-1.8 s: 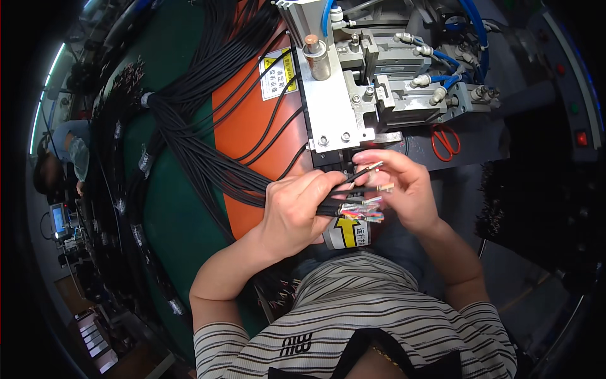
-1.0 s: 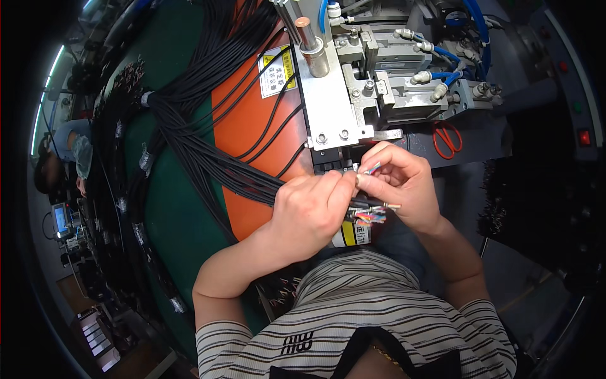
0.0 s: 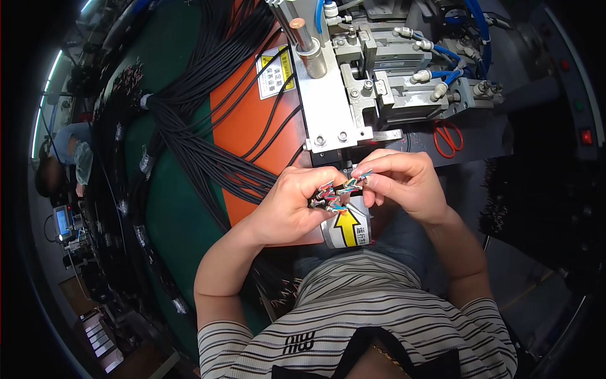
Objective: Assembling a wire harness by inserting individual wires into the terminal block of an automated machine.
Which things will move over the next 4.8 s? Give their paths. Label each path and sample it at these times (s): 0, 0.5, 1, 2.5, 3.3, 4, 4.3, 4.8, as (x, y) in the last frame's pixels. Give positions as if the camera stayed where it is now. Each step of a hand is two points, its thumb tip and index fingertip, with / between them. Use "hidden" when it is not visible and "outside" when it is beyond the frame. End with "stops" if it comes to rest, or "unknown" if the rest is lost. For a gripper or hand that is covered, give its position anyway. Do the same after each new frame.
left hand: (338, 203)/(343, 197) (340, 208)/(344, 193) (332, 200)/(349, 174) (337, 204)/(353, 169) (329, 201)/(343, 175) (338, 200)/(344, 180) (338, 200)/(345, 182) (344, 199)/(347, 189)
right hand: (365, 183)/(352, 174) (367, 177)/(365, 173) (368, 174)/(372, 170) (369, 165)/(369, 161) (371, 176)/(358, 166) (366, 179)/(353, 163) (366, 179)/(352, 169) (367, 177)/(354, 170)

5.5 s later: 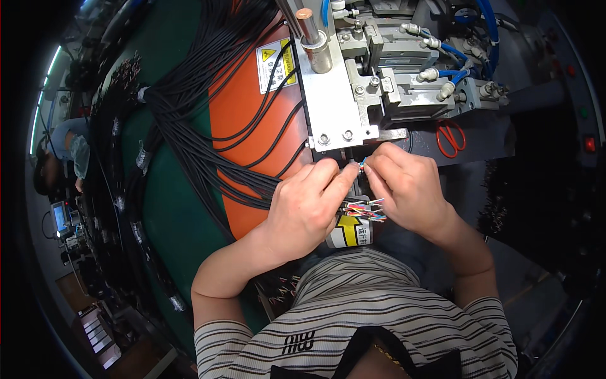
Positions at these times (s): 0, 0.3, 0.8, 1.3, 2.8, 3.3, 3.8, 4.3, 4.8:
left hand: (327, 202)/(352, 166) (327, 204)/(353, 169) (340, 199)/(354, 166) (303, 193)/(319, 172) (347, 193)/(347, 181) (340, 191)/(338, 198) (333, 199)/(347, 181) (328, 201)/(350, 169) (338, 199)/(358, 166)
right hand: (369, 171)/(372, 167) (369, 174)/(370, 169) (370, 174)/(374, 169) (369, 165)/(371, 161) (377, 172)/(358, 160) (364, 179)/(350, 170) (370, 173)/(372, 171) (370, 171)/(374, 170) (370, 169)/(371, 163)

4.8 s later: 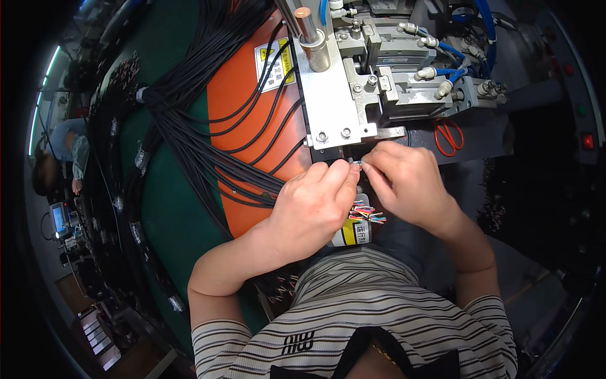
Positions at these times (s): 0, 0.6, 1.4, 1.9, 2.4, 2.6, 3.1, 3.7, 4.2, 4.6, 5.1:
left hand: (336, 199)/(356, 165) (327, 200)/(344, 166) (322, 187)/(328, 165) (343, 183)/(344, 169) (347, 182)/(347, 174) (347, 181)/(343, 176) (348, 185)/(345, 176) (332, 197)/(346, 166) (334, 203)/(353, 168) (333, 201)/(355, 167) (310, 180)/(319, 159)
right hand: (368, 168)/(369, 163) (373, 163)/(367, 154) (363, 189)/(354, 165) (366, 165)/(355, 160) (360, 189)/(351, 158) (358, 193)/(354, 159) (366, 174)/(353, 165) (369, 169)/(371, 166) (367, 171)/(369, 167) (366, 165)/(370, 162) (370, 183)/(364, 169)

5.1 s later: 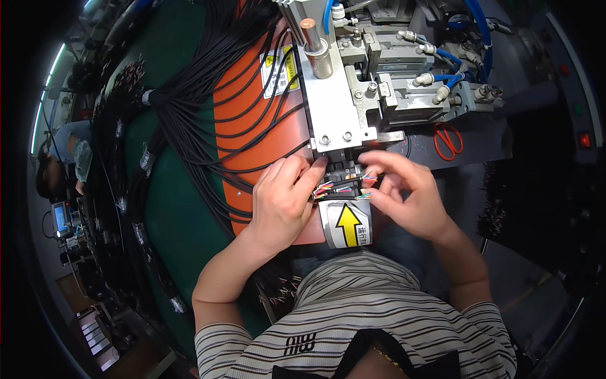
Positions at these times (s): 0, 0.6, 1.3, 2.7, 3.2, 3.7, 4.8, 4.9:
left hand: (313, 182)/(322, 161) (351, 196)/(353, 180) (351, 197)/(348, 186) (340, 201)/(359, 167) (336, 197)/(354, 169) (333, 201)/(355, 169) (337, 189)/(340, 174) (342, 190)/(345, 174)
right hand: (371, 185)/(365, 171) (364, 179)/(356, 165) (367, 174)/(353, 170) (369, 170)/(370, 167) (365, 169)/(367, 167) (365, 171)/(370, 171) (369, 176)/(353, 169) (372, 171)/(357, 167)

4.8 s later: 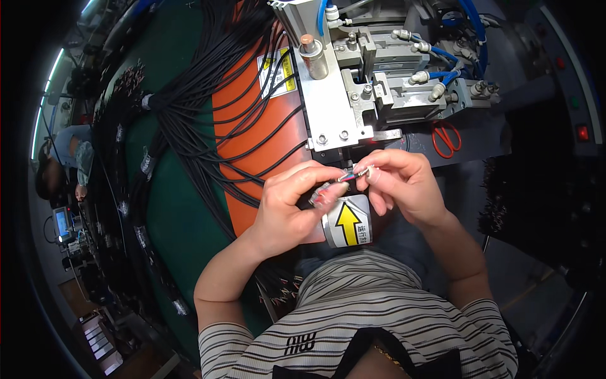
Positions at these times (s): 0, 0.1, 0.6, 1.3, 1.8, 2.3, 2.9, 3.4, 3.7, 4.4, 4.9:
left hand: (337, 188)/(339, 174) (341, 189)/(344, 173) (350, 191)/(348, 181) (343, 202)/(345, 182) (349, 191)/(345, 184) (334, 194)/(347, 166) (333, 200)/(355, 169) (339, 196)/(353, 168) (308, 194)/(323, 171) (329, 194)/(335, 175) (352, 203)/(347, 183)
right hand: (367, 175)/(352, 168) (370, 170)/(355, 166) (360, 190)/(352, 158) (374, 167)/(351, 166) (369, 171)/(368, 166) (369, 167)/(371, 165) (366, 172)/(369, 167) (369, 165)/(370, 164) (367, 170)/(368, 166) (364, 177)/(353, 170) (359, 186)/(349, 165)

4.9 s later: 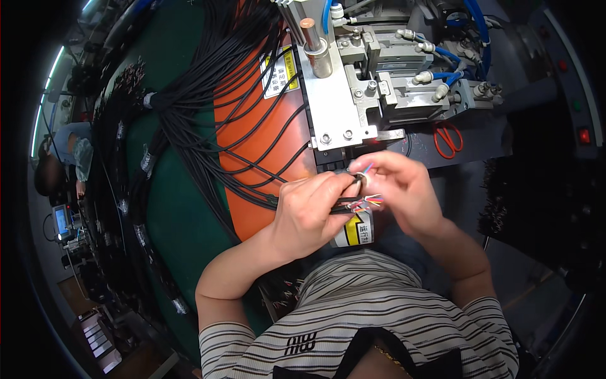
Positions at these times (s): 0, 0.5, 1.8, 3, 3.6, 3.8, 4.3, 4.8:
left hand: (354, 203)/(350, 182) (352, 200)/(349, 182) (339, 200)/(360, 167) (332, 202)/(339, 184) (339, 193)/(349, 169) (343, 200)/(357, 179) (354, 201)/(351, 184) (352, 202)/(352, 185)
right hand: (362, 186)/(351, 164) (370, 175)/(354, 168) (372, 171)/(372, 167) (357, 184)/(355, 168) (377, 164)/(363, 166) (367, 176)/(361, 167) (375, 176)/(356, 165) (373, 175)/(357, 172)

